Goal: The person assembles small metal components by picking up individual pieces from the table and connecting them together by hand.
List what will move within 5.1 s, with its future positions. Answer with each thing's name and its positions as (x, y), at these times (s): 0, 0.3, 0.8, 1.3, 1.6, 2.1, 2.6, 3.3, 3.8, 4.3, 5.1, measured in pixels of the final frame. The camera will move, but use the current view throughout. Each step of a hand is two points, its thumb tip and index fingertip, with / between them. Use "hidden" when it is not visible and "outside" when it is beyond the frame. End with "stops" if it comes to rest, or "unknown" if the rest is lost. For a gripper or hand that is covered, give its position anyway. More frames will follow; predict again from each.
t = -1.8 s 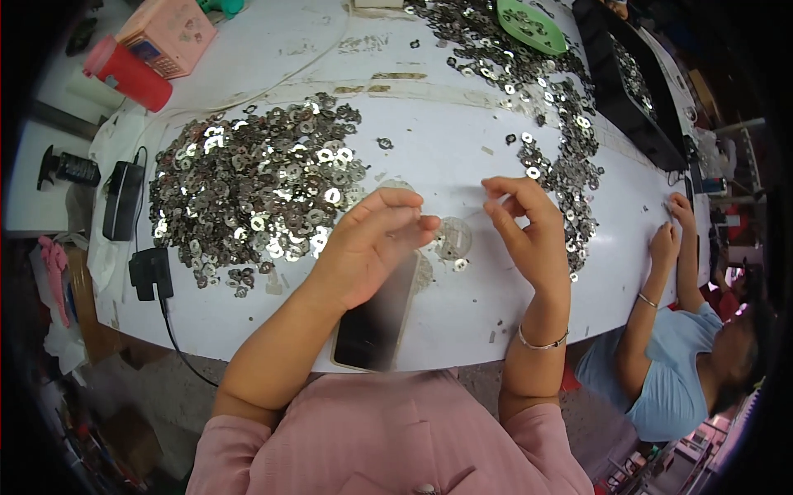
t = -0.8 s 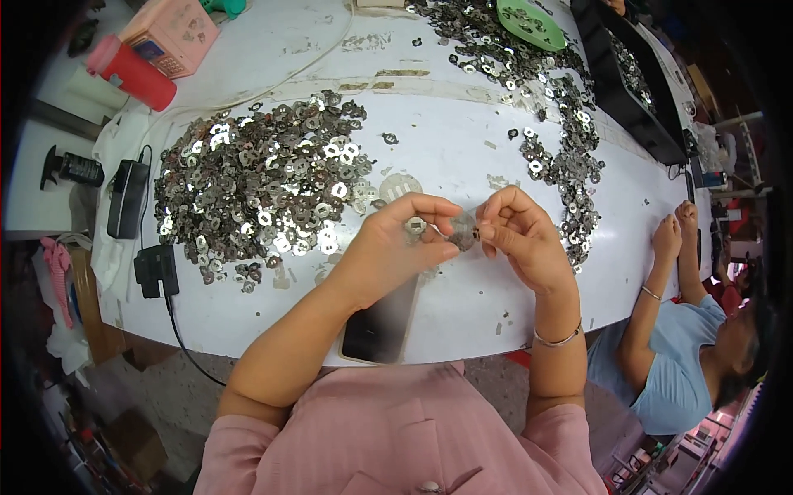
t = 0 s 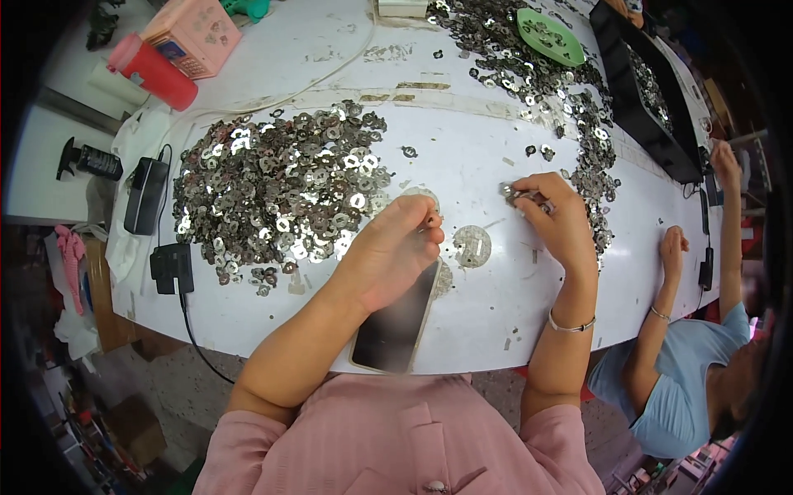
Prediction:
small metal ring clip: hidden hidden (470, 208) (449, 220) (457, 182) (451, 197) (444, 214) hidden hidden hidden hidden
left hand: (418, 205)/(425, 208) (409, 204)/(423, 200) (445, 231)/(449, 212) (433, 216)/(435, 214) (419, 205)/(425, 209) (406, 199)/(420, 201) (432, 212)/(441, 210) (431, 216)/(432, 202) (418, 214)/(432, 209) (444, 227)/(448, 223) (429, 218)/(434, 204)
right hand: (524, 203)/(521, 184) (525, 207)/(523, 189) (480, 219)/(478, 210) (472, 225)/(468, 215) (492, 200)/(489, 187) (470, 189)/(461, 174) (456, 222)/(456, 203) (516, 192)/(507, 169) (498, 201)/(490, 183) (468, 234)/(466, 213) (501, 213)/(498, 198)

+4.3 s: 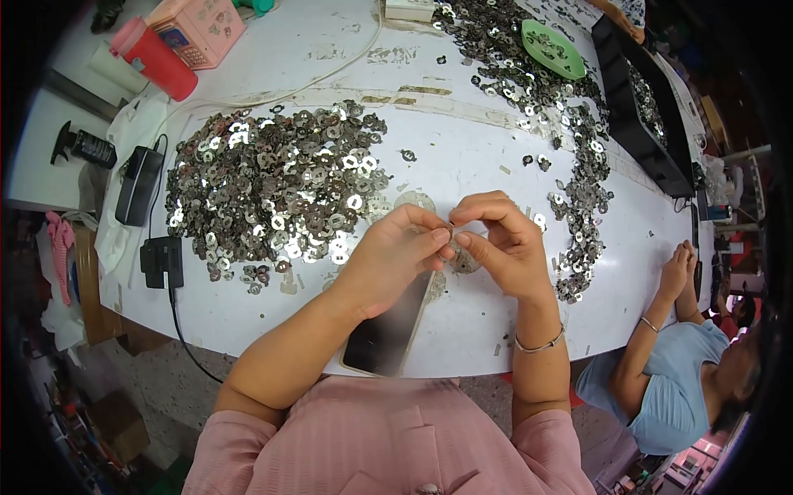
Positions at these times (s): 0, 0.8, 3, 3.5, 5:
left hand: (441, 232)/(444, 228) (427, 222)/(432, 209) (442, 232)/(453, 219) (432, 223)/(436, 220) (435, 228)/(442, 213)
right hand: (464, 240)/(463, 219) (496, 220)/(494, 205) (473, 229)/(474, 221) (461, 234)/(461, 215) (471, 224)/(470, 207)

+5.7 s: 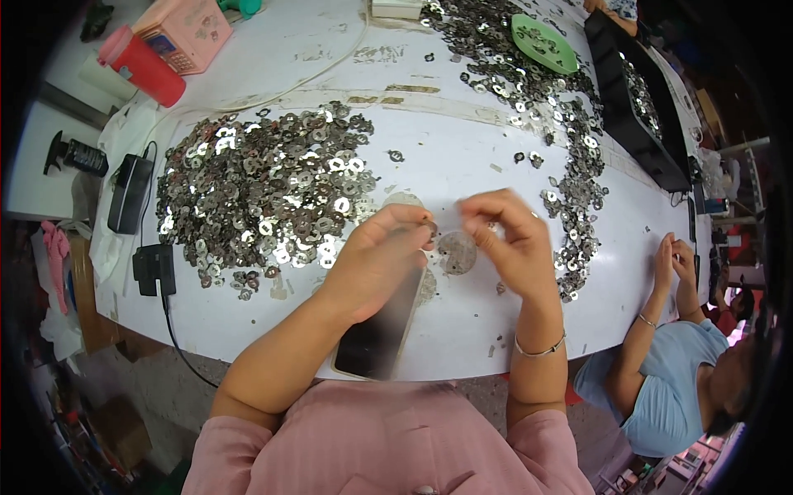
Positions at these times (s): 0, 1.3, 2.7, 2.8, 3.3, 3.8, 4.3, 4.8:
handful of small metal plates: (399, 235) (409, 237) (394, 225) (398, 228) (358, 210) (358, 212) (394, 228) (404, 253)
left hand: (424, 236)/(429, 219) (429, 232)/(437, 228) (419, 230)/(418, 209) (425, 235)/(425, 213) (357, 184)/(362, 181) (359, 181)/(363, 172) (418, 220)/(420, 212) (420, 224)/(434, 235)
right hand: (476, 223)/(473, 208) (456, 244)/(449, 218) (451, 230)/(450, 211) (451, 231)/(453, 211) (444, 247)/(428, 224) (426, 243)/(405, 228) (453, 216)/(442, 212) (452, 221)/(444, 210)

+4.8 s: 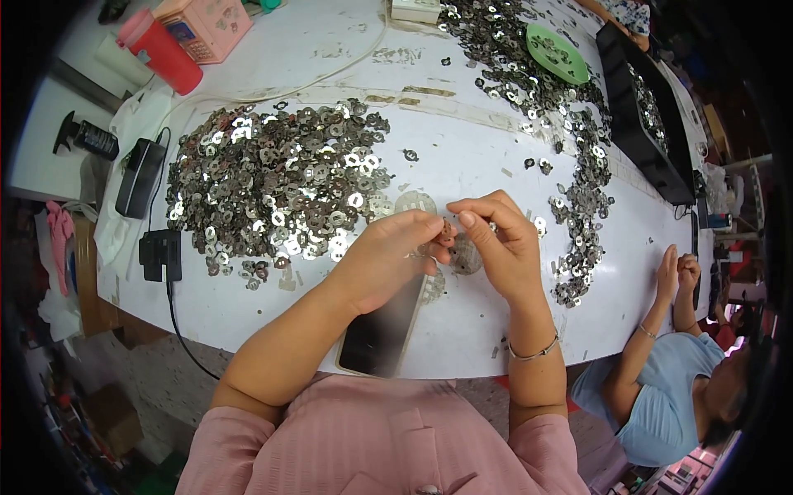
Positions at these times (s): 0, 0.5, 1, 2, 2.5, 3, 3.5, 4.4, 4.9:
handful of small metal plates: (416, 250) (410, 240) (422, 248) (412, 242) (426, 253) (417, 231) (423, 247) (427, 249) (416, 253)
small dark metal ring clip: hidden hidden hidden hidden hidden (496, 232) (487, 244) (460, 244) hidden
left hand: (434, 222)/(447, 234) (413, 203)/(425, 223) (436, 230)/(444, 221) (427, 220)/(433, 212) (452, 244)/(457, 234) (446, 241)/(443, 225) (431, 221)/(442, 220) (449, 246)/(451, 239) (431, 228)/(441, 224)
right hand: (464, 220)/(457, 210) (511, 225)/(509, 215) (492, 230)/(488, 217) (491, 239)/(485, 225) (471, 240)/(472, 229) (503, 243)/(505, 221) (495, 241)/(499, 231) (478, 237)/(475, 234) (500, 254)/(499, 234)

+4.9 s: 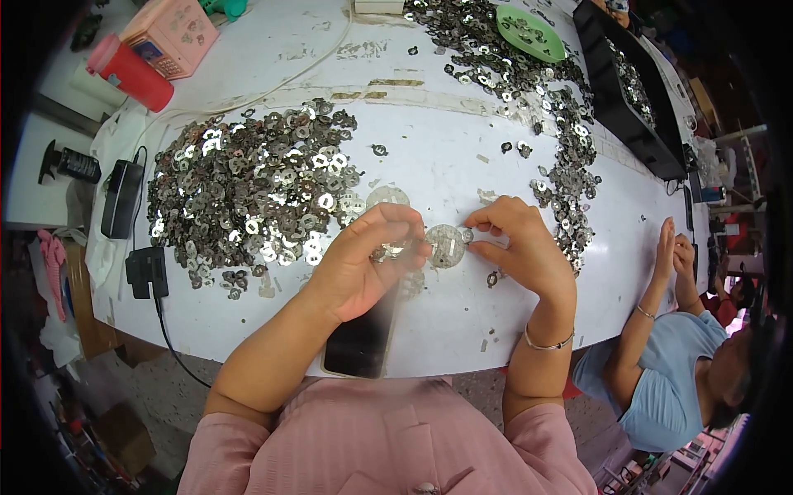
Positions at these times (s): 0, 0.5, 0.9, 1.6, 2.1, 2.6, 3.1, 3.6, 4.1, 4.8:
handful of small metal plates: (388, 251) (401, 261) (408, 263) (403, 247) (396, 243) (393, 248) (417, 272) (419, 261) (413, 268) (411, 263)
small dark metal ring clip: (492, 278) (492, 278) (492, 278) (492, 278) (492, 278) (492, 278) (482, 270) (448, 263) stops
small dark metal ring clip: (467, 234) (457, 229) (447, 251) (438, 245) hidden hidden hidden hidden hidden hidden
left hand: (401, 223)/(412, 219) (418, 235)/(429, 230) (424, 247)/(429, 241) (433, 253)/(438, 231) (424, 249)/(424, 232) (384, 215)/(402, 227) (434, 269)/(445, 258) (442, 272)/(442, 256) (429, 252)/(440, 240) (435, 266)/(444, 251)
right hand: (481, 244)/(477, 223) (471, 241)/(468, 222) (442, 263)/(435, 239) (445, 251)/(441, 227) (556, 199)/(562, 172) (500, 291)/(502, 267) (496, 274)/(498, 265) (460, 269)/(463, 255) (465, 270)/(472, 250) (452, 275)/(467, 251)

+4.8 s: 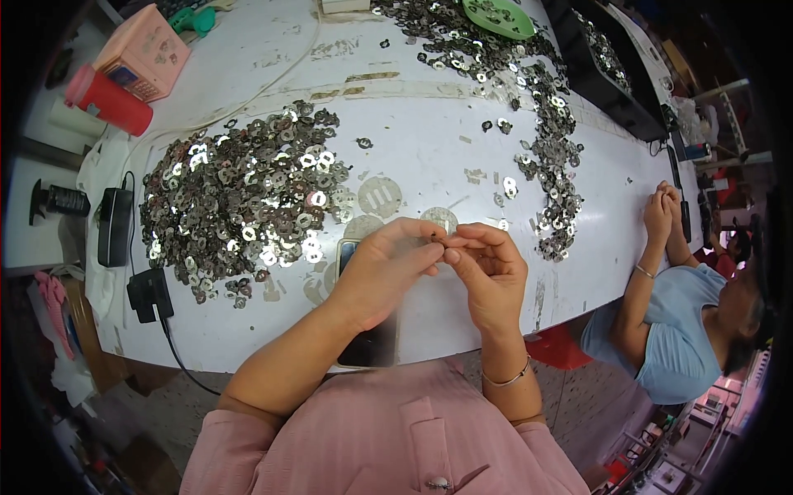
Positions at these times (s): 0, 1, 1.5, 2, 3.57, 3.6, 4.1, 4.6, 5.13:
handful of small metal plates: (409, 247) (403, 257) (425, 255) (408, 258) (412, 270) (412, 270) (409, 246) stops
left hand: (433, 247)/(439, 232) (403, 224)/(411, 245) (453, 272)/(458, 240) (428, 241)/(425, 240) (430, 240)/(437, 239) (431, 241)/(438, 239) (435, 244)/(434, 237) (435, 244)/(436, 238) (436, 246)/(444, 231)
right hand: (451, 255)/(462, 230) (511, 231)/(508, 212) (478, 241)/(479, 220) (514, 196)/(516, 174) (464, 247)/(469, 232) (463, 249)/(467, 235) (460, 253)/(464, 229) (463, 252)/(469, 228) (463, 247)/(469, 227)

